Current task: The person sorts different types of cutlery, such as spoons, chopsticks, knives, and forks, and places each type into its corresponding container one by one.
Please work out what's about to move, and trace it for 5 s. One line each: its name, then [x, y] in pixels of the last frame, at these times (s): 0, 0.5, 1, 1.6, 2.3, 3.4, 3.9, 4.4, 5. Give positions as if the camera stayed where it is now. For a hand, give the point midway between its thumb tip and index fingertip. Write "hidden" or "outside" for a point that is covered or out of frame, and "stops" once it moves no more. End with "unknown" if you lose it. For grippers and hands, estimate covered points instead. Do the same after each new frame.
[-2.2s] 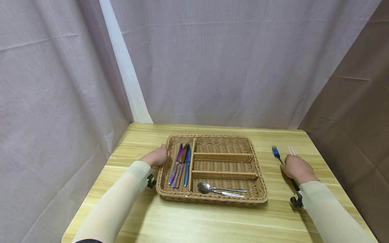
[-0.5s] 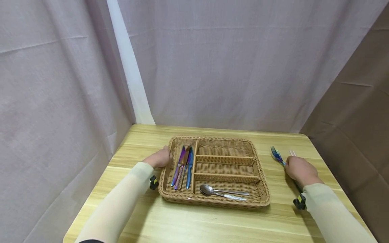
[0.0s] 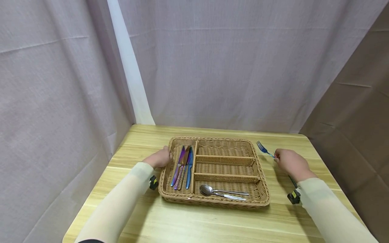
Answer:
blue fork: [273, 156] [259, 154] [241, 156] [227, 162] [222, 168] [219, 172] stops
right hand: [282, 159] [267, 156] [251, 158] [237, 162] [232, 169] stops

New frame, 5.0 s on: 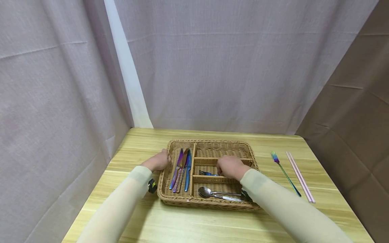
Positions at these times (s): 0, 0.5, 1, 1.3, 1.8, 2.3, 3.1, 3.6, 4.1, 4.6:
rainbow fork: [286, 173] [286, 173] [286, 173] [286, 173] [286, 173] [281, 167] [281, 167] [281, 168] [272, 158] [258, 155]
right hand: [231, 172] [233, 170] [245, 156] [262, 152] [281, 162] [289, 170] unknown

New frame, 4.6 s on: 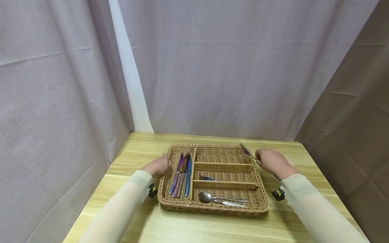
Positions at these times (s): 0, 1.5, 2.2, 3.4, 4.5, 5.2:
rainbow fork: [255, 159] [220, 173] [219, 178] stops
right hand: [263, 161] [232, 172] [232, 175] [233, 176] [250, 162] [280, 163]

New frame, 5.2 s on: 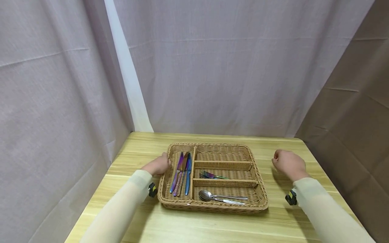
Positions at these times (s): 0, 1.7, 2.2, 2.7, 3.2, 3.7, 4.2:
pink chopstick: hidden [294, 173] [290, 173] [285, 170] [275, 160] [261, 148] hidden
right hand: [280, 160] [303, 178] [299, 178] [294, 171] [283, 161] [267, 150] unknown

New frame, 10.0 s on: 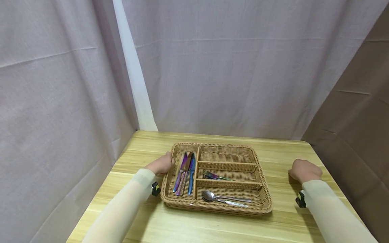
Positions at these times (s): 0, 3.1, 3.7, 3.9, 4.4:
pink chopstick: hidden hidden [272, 154] [262, 150] [243, 148]

